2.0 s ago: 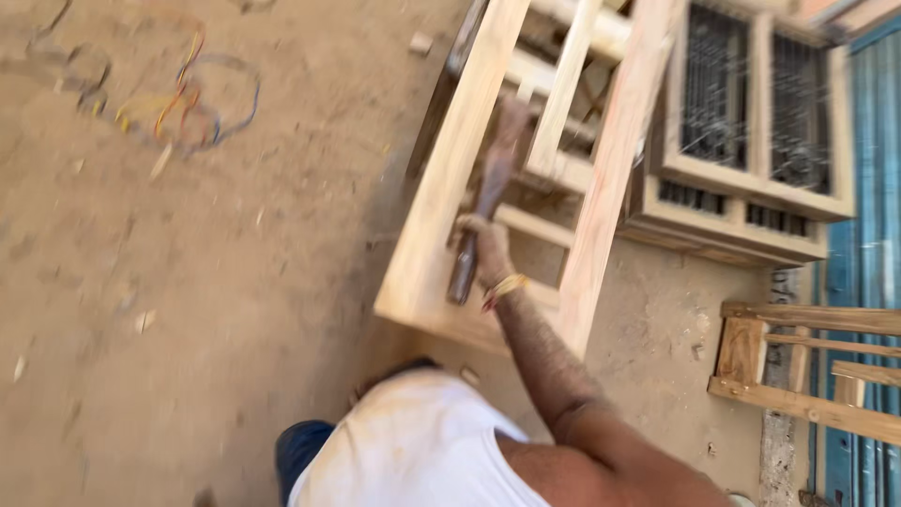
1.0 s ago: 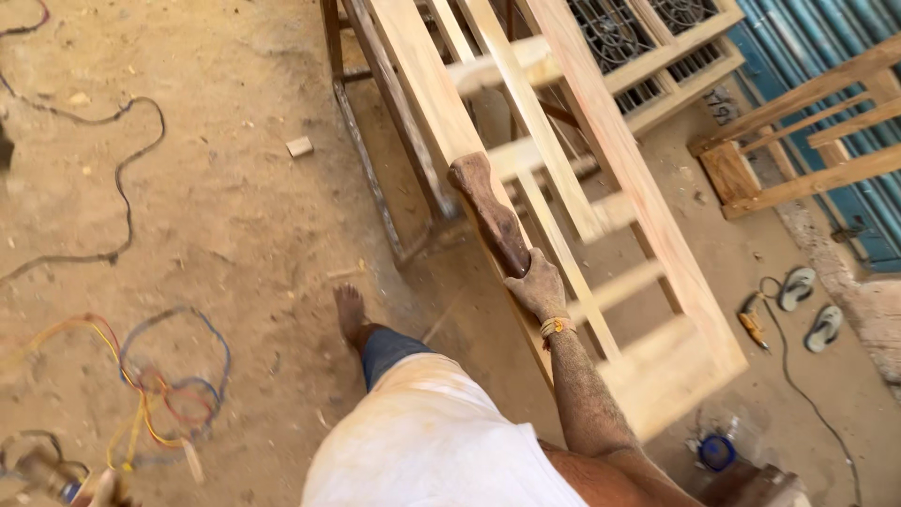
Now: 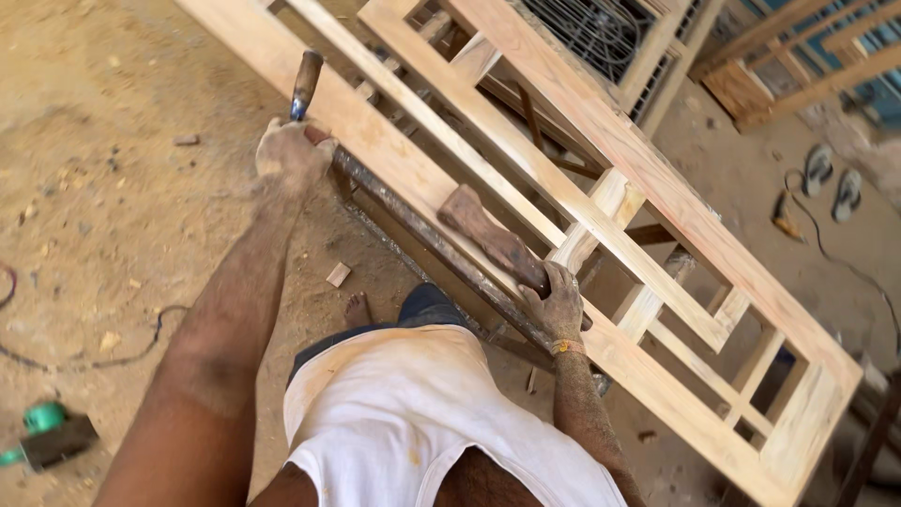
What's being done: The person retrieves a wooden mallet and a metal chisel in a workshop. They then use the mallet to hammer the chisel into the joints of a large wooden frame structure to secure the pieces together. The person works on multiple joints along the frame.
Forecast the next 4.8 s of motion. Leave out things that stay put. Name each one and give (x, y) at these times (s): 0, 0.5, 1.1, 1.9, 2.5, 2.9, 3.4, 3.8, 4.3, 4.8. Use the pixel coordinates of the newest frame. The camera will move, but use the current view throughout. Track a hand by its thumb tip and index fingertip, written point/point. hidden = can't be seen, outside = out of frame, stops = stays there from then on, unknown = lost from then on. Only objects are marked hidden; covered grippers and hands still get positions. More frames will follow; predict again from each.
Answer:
dark wooden mallet: (508, 252) (506, 262) (498, 248) (479, 222) (466, 212) stops
metal chisel with wooden handle: (297, 113) (316, 69) outside (311, 40) (224, 41) (167, 37) (238, 12) outside outside outside
small reddish wooden block: (317, 137) (325, 99) (320, 85) (320, 85) (320, 85) (355, 0) (360, 22) (363, 17) hidden hidden
left hand: (333, 146)/(323, 142) (336, 110)/(316, 96) outside (354, 51)/(349, 44) (267, 42)/(256, 36) (227, 35)/(210, 27) (288, 16)/outside outside outside outside
right hand: (520, 289)/(544, 263) (520, 295)/(538, 265) (505, 279)/(508, 235) (477, 258)/(500, 233) (351, 115)/(328, 74) (366, 25)/(351, 8) (367, 36)/(355, 26) (371, 35)/(355, 26) (364, 37)/(371, 34) (369, 43)/(372, 39)

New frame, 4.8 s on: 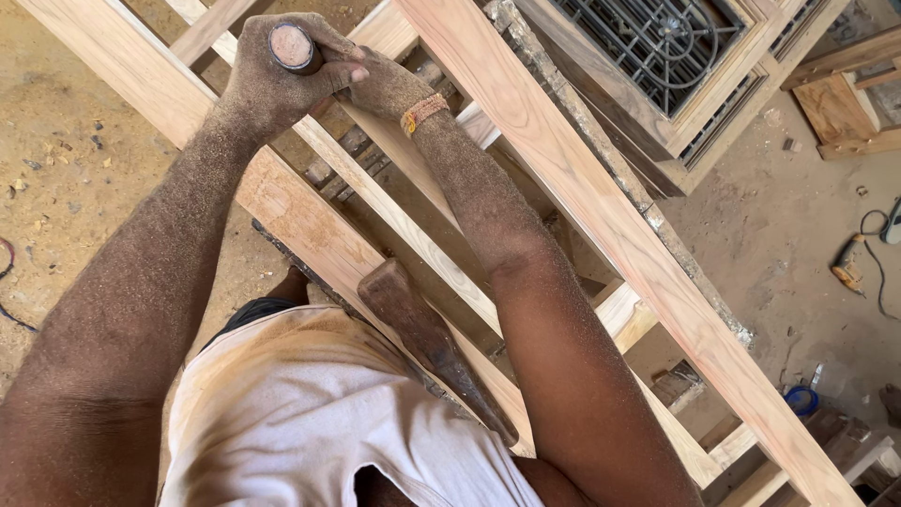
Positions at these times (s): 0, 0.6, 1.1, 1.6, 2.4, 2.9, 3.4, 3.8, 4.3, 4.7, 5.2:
dark wooden mallet: (432, 346) (432, 346) (432, 346) (432, 346) (384, 201) (360, 204) (382, 233) (415, 262) (437, 205) (332, 191) (417, 251)
metal chisel with wooden handle: (294, 51) (284, 74) (203, 196) (218, 208) (224, 201) (215, 192) (155, 170) (193, 161) (241, 187) (178, 180) (85, 169)
small reddish wooden block: hidden (309, 132) hidden hidden hidden hidden (235, 214) stops
left hand: (361, 77)/(350, 67) (346, 108)/(340, 92) (273, 218)/(267, 198) (277, 229)/(273, 213) (282, 224)/(279, 206) (277, 222)/(274, 201) (207, 166)/(207, 150) (262, 178)/(257, 165) (295, 208)/(284, 191) (288, 215)/(273, 179) (171, 160)/(162, 146)
right hand: (342, 91)/(350, 80) (341, 120)/(340, 103) (276, 189)/(268, 167) (341, 230)/(343, 203) (348, 297)/(317, 255) (369, 277)/(374, 199) (368, 284)/(386, 214) (406, 311)/(421, 244) (414, 267)/(452, 194) (360, 228)/(307, 176) (378, 310)/(417, 229)

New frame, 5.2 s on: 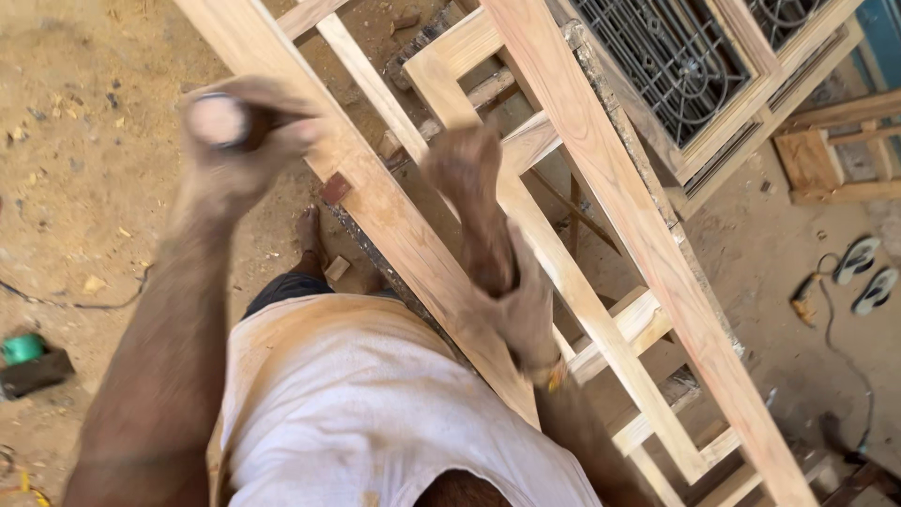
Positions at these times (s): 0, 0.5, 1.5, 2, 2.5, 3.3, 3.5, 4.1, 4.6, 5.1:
dark wooden mallet: (486, 239) (461, 322) (442, 318) (440, 318) (451, 297) stops
metal chisel with wooden handle: (237, 127) (264, 213) (329, 87) (334, 104) (301, 109) (329, 168) stops
small reddish wooden block: (335, 187) (337, 184) (383, 77) (392, 83) (405, 96) (431, 111) (423, 105) (410, 104) (404, 93) (410, 89)
left hand: (316, 128)/(303, 114) (334, 202)/(310, 176) (382, 78)/(364, 64) (395, 95)/(371, 82) (371, 98)/(345, 79) (359, 207)/(402, 182) (372, 130)/(388, 130) (392, 113)/(401, 73) (379, 103)/(403, 75) (415, 106)/(415, 106)
right hand: (461, 288)/(510, 216) (452, 347)/(480, 305) (452, 346)/(475, 301) (448, 347)/(473, 300) (458, 285)/(492, 252) (422, 121)/(441, 93) (419, 114)/(436, 94) (391, 109)/(418, 83) (387, 98)/(424, 76) (389, 98)/(429, 71)

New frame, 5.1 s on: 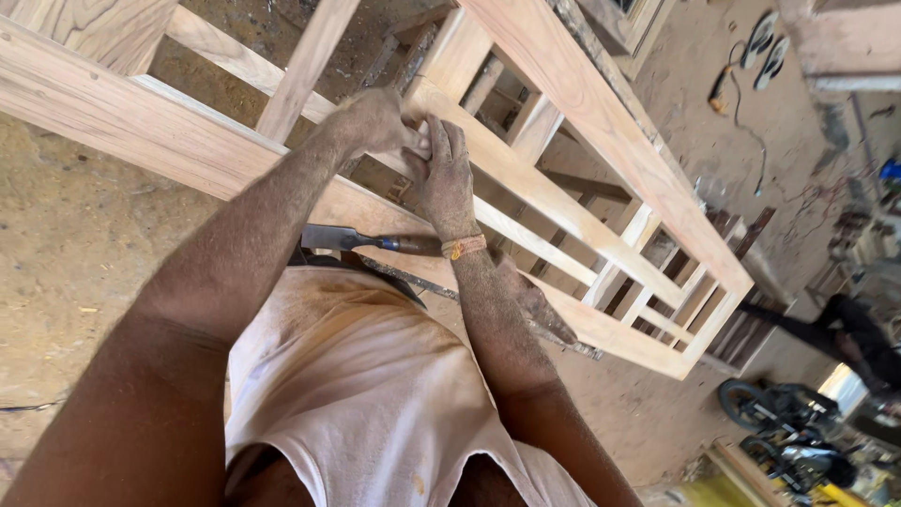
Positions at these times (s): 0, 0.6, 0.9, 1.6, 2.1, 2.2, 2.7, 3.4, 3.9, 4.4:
small reddish wooden block: (412, 130) (405, 134) (393, 134) (382, 142) (393, 144) (392, 144) (413, 139) (391, 134) stops
left hand: (426, 148)/(414, 135) (413, 140)/(388, 124) (397, 141)/(372, 126) (383, 141)/(365, 138) (392, 144)/(380, 143) (391, 146)/(380, 143) (411, 154)/(394, 117) (401, 145)/(397, 116) (398, 143)/(379, 126) (395, 143)/(389, 105)
right hand: (403, 154)/(434, 112) (503, 323)/(533, 277) (507, 312)/(532, 277) (506, 311)/(529, 275) (506, 312)/(527, 271) (507, 312)/(526, 272) (505, 313)/(525, 273) (500, 315)/(525, 267) (497, 309)/(524, 268) (499, 306)/(525, 268)

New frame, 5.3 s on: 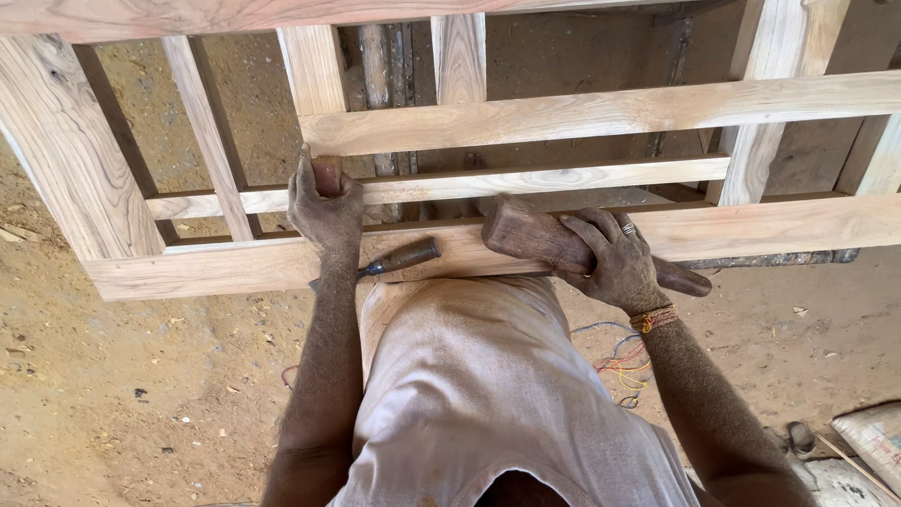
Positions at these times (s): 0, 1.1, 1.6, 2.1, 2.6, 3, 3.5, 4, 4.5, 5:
dark wooden mallet: (583, 251) (460, 177) (431, 133) (441, 125) (429, 149) (439, 161) (517, 214) (538, 222) (555, 256) (581, 273)
small reddish wooden block: (327, 177) (334, 169) (340, 171) (339, 163) (335, 165) (330, 166) (334, 170) (325, 173) (322, 171) (331, 258)
left hand: (342, 182)/(302, 147) (350, 180)/(332, 177) (353, 175)/(344, 179) (357, 174)/(339, 168) (354, 174)/(334, 169) (355, 162)/(332, 169) (343, 175)/(340, 162) (332, 175)/(325, 161) (326, 171)/(319, 161) (340, 268)/(326, 242)
right hand: (558, 274)/(568, 219) (458, 230)/(459, 148) (425, 159)/(365, 144) (440, 153)/(391, 129) (440, 181)/(397, 155) (446, 191)/(414, 160) (504, 239)/(495, 200) (524, 245)/(518, 204) (537, 286)/(528, 244) (569, 293)/(559, 257)

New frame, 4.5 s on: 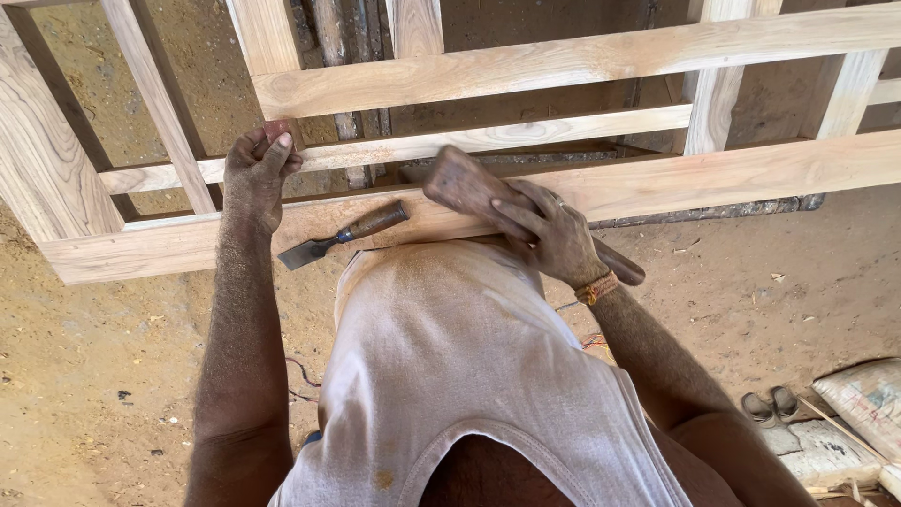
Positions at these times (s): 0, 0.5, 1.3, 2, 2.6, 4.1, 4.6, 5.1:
dark wooden mallet: (521, 214) (549, 230) (547, 230) (546, 227) (502, 237) (472, 245) (388, 273) (376, 265)
metal chisel with wooden handle: (343, 235) (343, 235) (346, 245) (293, 226) (301, 212) (297, 237) hidden hidden
small reddish wooden block: (279, 137) (294, 226) (297, 234) hidden hidden hidden hidden hidden
left hand: (283, 138)/(277, 130) (305, 238)/(290, 212) (377, 237)/(379, 207) (356, 237)/(337, 213) (361, 230)/(338, 206) (354, 257)/(336, 229) (341, 251)/(322, 221) (344, 243)/(324, 213)
right hand: (506, 246)/(493, 203) (539, 252)/(525, 215) (548, 257)/(543, 199) (553, 253)/(547, 199) (496, 273)/(525, 219) (475, 283)/(513, 238) (417, 291)/(393, 268) (404, 287)/(380, 254)

